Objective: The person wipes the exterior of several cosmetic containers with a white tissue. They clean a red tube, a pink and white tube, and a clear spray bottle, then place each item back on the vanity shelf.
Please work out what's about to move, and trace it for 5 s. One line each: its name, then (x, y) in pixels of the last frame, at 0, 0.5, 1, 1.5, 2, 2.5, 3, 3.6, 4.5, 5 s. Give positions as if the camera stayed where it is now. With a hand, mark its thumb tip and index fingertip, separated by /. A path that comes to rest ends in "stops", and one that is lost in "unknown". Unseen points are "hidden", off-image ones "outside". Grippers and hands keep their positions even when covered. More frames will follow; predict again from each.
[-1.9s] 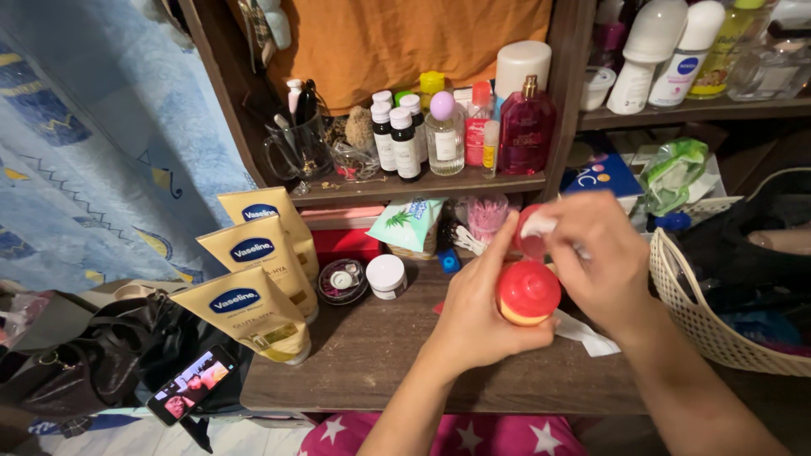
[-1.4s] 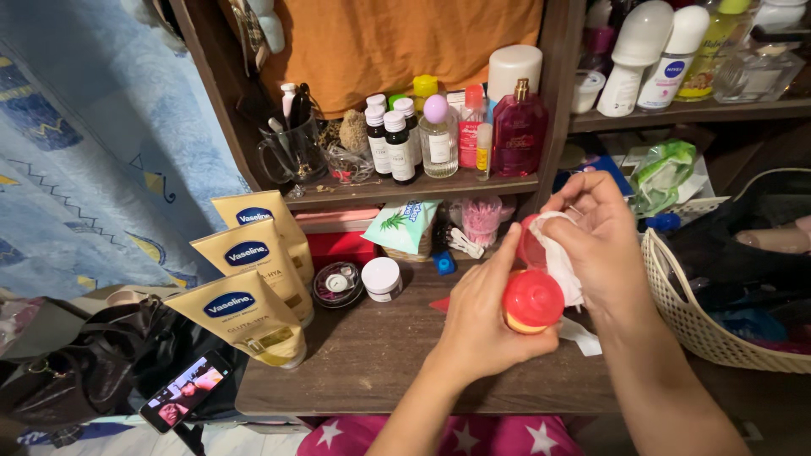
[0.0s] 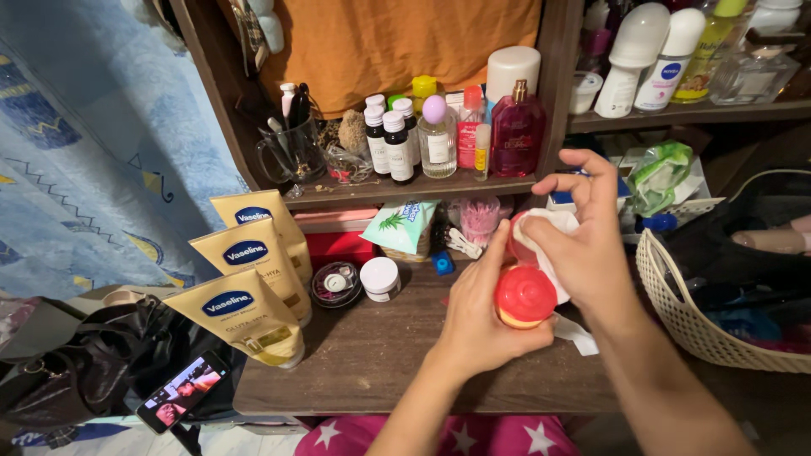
red lotion tube with flip cap: (525, 300) (523, 299) (512, 298) (521, 298) (510, 292) (512, 295) (529, 301) (515, 295) (515, 297) (522, 305)
crumpled white tissue: (547, 243) (549, 250) (581, 254) (558, 239) (583, 214) (516, 239) (524, 212) (538, 219) (541, 239) (540, 249)
left hand: (547, 325)/(503, 221) (542, 323)/(508, 221) (538, 332)/(513, 217) (543, 328)/(514, 214) (535, 323)/(498, 213) (540, 324)/(501, 214) (559, 336)/(523, 220) (553, 327)/(497, 214) (555, 329)/(501, 216) (559, 337)/(505, 221)
right hand: (528, 226)/(567, 158) (520, 241)/(554, 142) (566, 243)/(534, 160) (535, 232)/(551, 156) (594, 191)/(601, 177) (550, 268)/(528, 252) (550, 222)/(533, 212) (559, 242)/(540, 222) (560, 260)/(536, 244) (558, 269)/(548, 259)

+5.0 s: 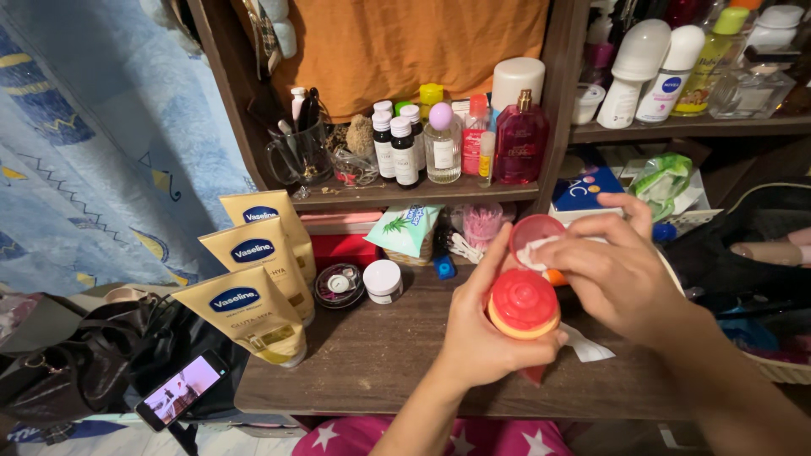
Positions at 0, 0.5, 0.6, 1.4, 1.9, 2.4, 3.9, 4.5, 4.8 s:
red lotion tube with flip cap: (523, 308) (530, 310) (523, 305) (527, 303) (517, 322) (469, 300) (254, 352) (235, 344) (247, 352)
crumpled white tissue: (542, 252) (544, 252) (562, 250) (597, 276) (576, 283) (517, 281) (508, 290) stops
yellow Vaseline tube: (248, 317) (248, 317) (248, 317) (248, 317) (248, 317) (248, 317) (248, 317) (244, 299) (237, 299)
left hand: (559, 340)/(508, 226) (568, 344)/(512, 225) (565, 337)/(508, 220) (566, 340)/(507, 222) (562, 326)/(529, 275) (398, 246)/(384, 240) (233, 383)/(209, 341) (225, 382)/(254, 357) (222, 388)/(238, 347)
right hand: (558, 274)/(550, 263) (567, 267)/(566, 262) (578, 255)/(583, 251) (586, 255)/(570, 238) (579, 291)/(542, 274) (512, 305)/(509, 271) (284, 380)/(313, 305) (252, 372)/(297, 308) (255, 392)/(303, 316)

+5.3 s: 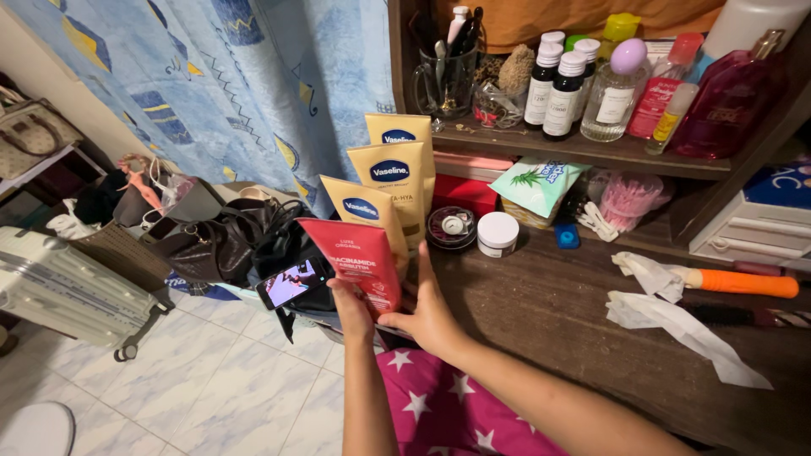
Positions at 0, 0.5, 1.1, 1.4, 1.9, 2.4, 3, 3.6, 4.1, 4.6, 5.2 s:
red lotion tube with flip cap: (359, 266) (364, 287) stops
white tissue sheet: (684, 331) (684, 331) (684, 331) (684, 331) (684, 331) (684, 331) (684, 331) (684, 331) (691, 348) (713, 358) (707, 331)
pink and white Belo lotion tube: hidden hidden hidden hidden hidden hidden hidden outside (633, 233) (656, 294) (645, 271)
yellow Vaseline tube: (370, 215) (387, 242) stops
left hand: (330, 287)/(347, 259) (320, 313)/(302, 278) outside unknown
right hand: (379, 321)/(428, 244) (454, 287)/(496, 222) outside unknown

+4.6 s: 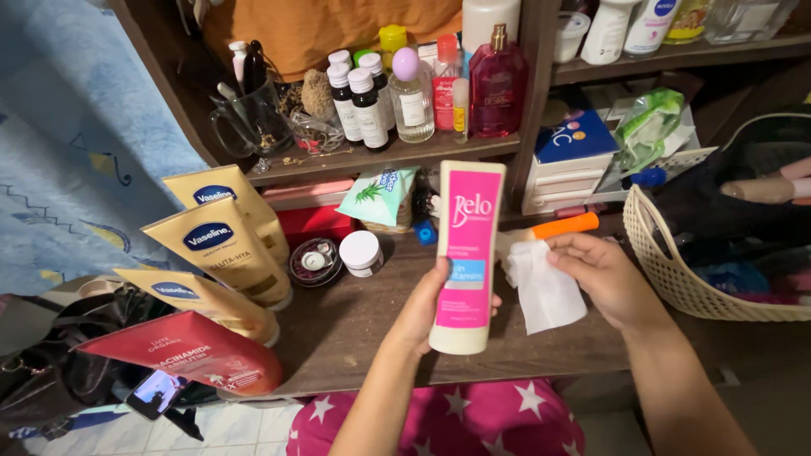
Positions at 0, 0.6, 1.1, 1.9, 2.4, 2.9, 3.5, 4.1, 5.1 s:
white tissue sheet: (545, 286) (533, 268) (614, 202) (565, 158) (545, 187) (527, 209) (528, 216) (496, 273) (566, 135)
pink and white Belo lotion tube: (466, 257) (453, 241) (499, 256) (529, 272) (535, 268) (529, 249) (524, 228) (499, 222) (540, 254)
left hand: (441, 255)/(485, 267) (426, 242)/(477, 256) (448, 248)/(523, 254) (481, 264)/(549, 278) (468, 257)/(551, 251) (445, 257)/(534, 227) (456, 218)/(541, 231) (441, 216)/(516, 216) (492, 250)/(558, 253)
right hand: (557, 259)/(543, 252) (545, 256)/(535, 242) (612, 206)/(625, 178) (591, 227)/(558, 190) (565, 243)/(532, 213) (562, 250)/(530, 226) (554, 235)/(537, 227) (516, 290)/(497, 283) (588, 179)/(557, 156)

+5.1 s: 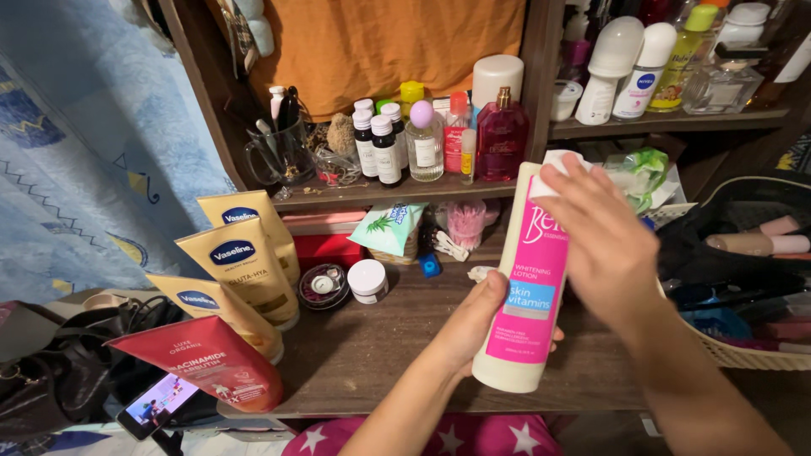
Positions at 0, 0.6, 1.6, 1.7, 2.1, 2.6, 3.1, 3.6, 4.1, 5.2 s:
white tissue sheet: (553, 175) (566, 207) (521, 291) (517, 290) (544, 189) (543, 286) (509, 314) (500, 300) (536, 327) (525, 290)
pink and white Belo lotion tube: (532, 279) (532, 299) (486, 238) (482, 238) (523, 264) (475, 227) (474, 223) (448, 224) (481, 212) (494, 211)
left hand: (490, 275)/(550, 284) (506, 302)/(546, 298) (463, 231)/(497, 227) (461, 233)/(495, 226) (497, 249)/(529, 244) (451, 225)/(500, 214) (449, 226)/(488, 211) (433, 233)/(455, 210) (494, 247)/(488, 216) (462, 238)/(513, 228)
right hand: (573, 215)/(547, 194) (587, 233)/(560, 224) (531, 329)/(503, 316) (538, 326)/(505, 313) (576, 229)/(536, 206) (565, 327)/(537, 304) (529, 344)/(503, 323) (517, 326)/(496, 306) (539, 305)/(550, 262) (502, 346)/(504, 307)

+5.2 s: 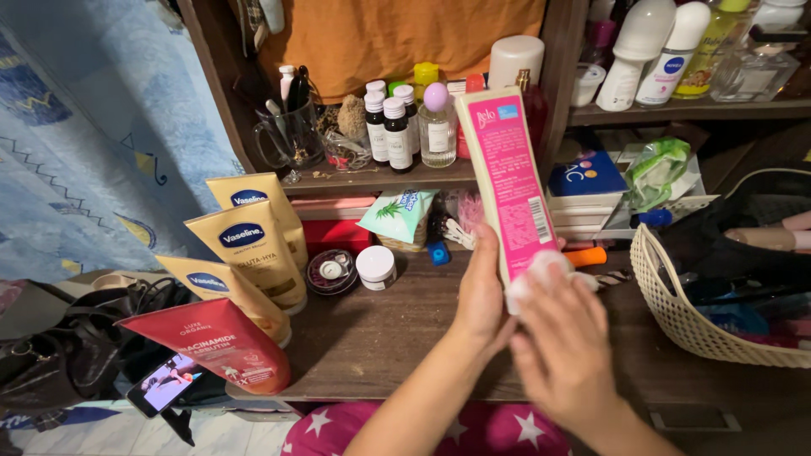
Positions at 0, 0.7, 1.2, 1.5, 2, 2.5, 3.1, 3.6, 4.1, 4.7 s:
white tissue sheet: (542, 277) (568, 235) (591, 195) (553, 250) (554, 246) (546, 259) (548, 269) (618, 188) (643, 187) (682, 205)
pink and white Belo lotion tube: (512, 196) (561, 227) (577, 238) (568, 213) (570, 221) (540, 215) (545, 228) (574, 258) (592, 273) (596, 265)
left hand: (478, 223)/(531, 214) (485, 248)/(547, 222) (531, 275)/(552, 229) (535, 275)/(543, 217) (509, 298)/(545, 219) (459, 249)/(526, 205) (452, 243)/(537, 225) (488, 270)/(567, 256) (529, 299)/(575, 256) (576, 337)/(569, 261)
right hand: (517, 334)/(520, 294) (546, 283)/(538, 250) (592, 247)/(582, 210) (539, 309)/(535, 266) (552, 326)/(539, 262) (541, 368)/(521, 294) (529, 373)/(515, 297) (576, 312)/(579, 215) (545, 315)/(575, 224) (659, 243)/(664, 225)

